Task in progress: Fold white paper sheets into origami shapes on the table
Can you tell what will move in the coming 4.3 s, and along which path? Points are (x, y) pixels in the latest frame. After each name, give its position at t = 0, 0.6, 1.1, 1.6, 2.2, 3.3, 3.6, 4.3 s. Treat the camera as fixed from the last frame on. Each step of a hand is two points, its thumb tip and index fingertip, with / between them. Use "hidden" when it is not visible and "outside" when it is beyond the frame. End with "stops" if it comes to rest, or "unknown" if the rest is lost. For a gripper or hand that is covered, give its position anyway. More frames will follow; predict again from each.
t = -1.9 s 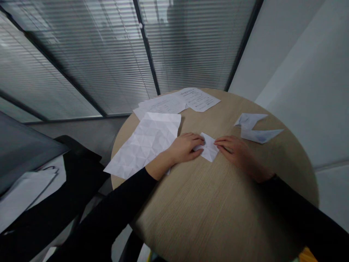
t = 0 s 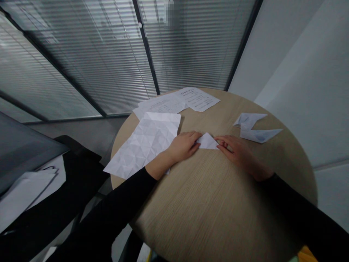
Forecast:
left hand: (199, 144)/(202, 138) (198, 145)/(204, 144) (199, 145)/(203, 143) (198, 145)/(207, 140) (201, 145)/(204, 144) (201, 147)/(207, 144) (203, 153)/(207, 145) (204, 152)/(206, 146)
right hand: (218, 146)/(212, 141) (217, 148)/(209, 141) (210, 157)/(204, 139) (212, 154)/(206, 138) (211, 156)/(202, 144) (213, 152)/(207, 153) stops

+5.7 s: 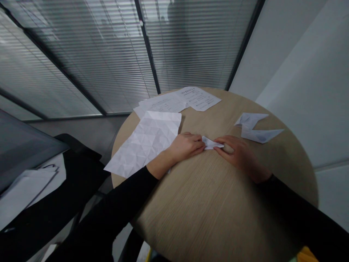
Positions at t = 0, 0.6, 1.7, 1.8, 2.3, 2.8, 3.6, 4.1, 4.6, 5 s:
left hand: (205, 148)/(200, 148) (207, 144)/(202, 145) (202, 143)/(198, 146) (202, 144)/(198, 146) (201, 145)/(203, 140) (201, 149)/(207, 147) (205, 152)/(208, 151) (206, 153)/(206, 150) stops
right hand: (215, 147)/(213, 143) (214, 146)/(218, 150) (222, 144)/(221, 142) (223, 144)/(221, 141) (221, 144)/(215, 141) (219, 148)/(210, 145) (214, 153)/(207, 153) (212, 153)/(210, 153) (213, 149)/(212, 150) (212, 150)/(212, 150)

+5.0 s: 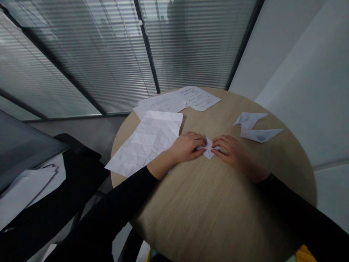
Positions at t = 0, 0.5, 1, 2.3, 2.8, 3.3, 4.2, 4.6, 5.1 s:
small folded white origami paper: (208, 148) (209, 148) (208, 148) (208, 148) (208, 148) (208, 152) (205, 158) (205, 158) (207, 155)
left hand: (205, 151)/(205, 149) (204, 152)/(206, 149) (204, 152)/(209, 145) (205, 154)/(208, 144) (208, 159)/(209, 142) (207, 147)/(209, 144) (206, 153)/(202, 151) (203, 152)/(200, 151) (205, 145)/(202, 145)

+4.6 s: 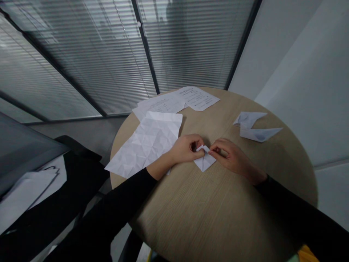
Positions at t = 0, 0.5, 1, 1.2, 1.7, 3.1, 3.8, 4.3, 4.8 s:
small folded white origami paper: (204, 158) (206, 155) (209, 156) (210, 156) (215, 156) (213, 143) (211, 139) (212, 134) (213, 136)
left hand: (202, 152)/(199, 151) (204, 145)/(201, 145) (209, 148)/(207, 148) (210, 148)/(208, 149) (210, 150)/(208, 152) (206, 152)/(206, 151) (204, 143)/(201, 143) (194, 127)/(190, 127) (195, 127)/(190, 128)
right hand: (209, 152)/(212, 155) (212, 149)/(215, 153) (212, 148)/(214, 148) (211, 150)/(212, 149) (215, 149)/(217, 151) (218, 151)/(212, 154) (224, 143)/(221, 144) (233, 135)/(236, 136) (233, 136)/(235, 138)

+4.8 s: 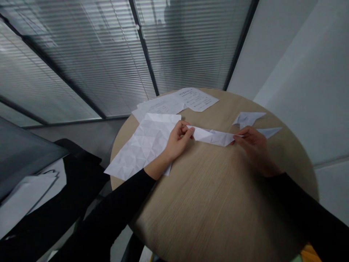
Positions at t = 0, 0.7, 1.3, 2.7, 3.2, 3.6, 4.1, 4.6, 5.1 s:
small folded white origami paper: (213, 137) (216, 143) (216, 143) (226, 144) (230, 142) (252, 123) (251, 123) (251, 123) (246, 130)
left hand: (195, 128)/(190, 129) (203, 142)/(200, 142) (200, 140)/(199, 139) (201, 143)/(201, 143) stops
right hand: (233, 136)/(235, 139) (227, 141)/(229, 142) (214, 149)/(214, 144) (227, 144)/(226, 144) (241, 138)/(240, 139) (263, 130)/(264, 127) (260, 131)/(261, 131) (248, 137)/(248, 138) (247, 141)/(245, 137)

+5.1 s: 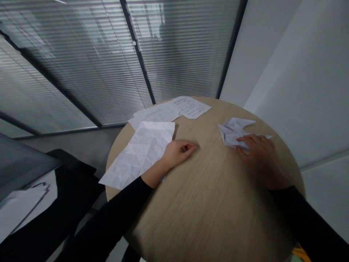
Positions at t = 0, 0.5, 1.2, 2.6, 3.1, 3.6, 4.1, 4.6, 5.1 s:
creased white paper sheet: (151, 148) (151, 148) (153, 147) (182, 150) (197, 153) (199, 159) stops
left hand: (194, 148)/(194, 150) (187, 145)/(184, 135) (172, 144)/(166, 141) (191, 141)/(190, 146) (195, 154)/(193, 142) (195, 153)/(191, 139) (194, 154)/(190, 140) (195, 156)/(195, 152) (193, 153)/(193, 153)
right hand: (239, 146)/(236, 142) (216, 162)/(209, 160) (214, 158)/(210, 145) (200, 149)/(198, 146) (216, 146)/(214, 149) (205, 156)/(200, 142) (205, 154)/(200, 143) (206, 155)/(202, 153) (206, 158)/(203, 155)

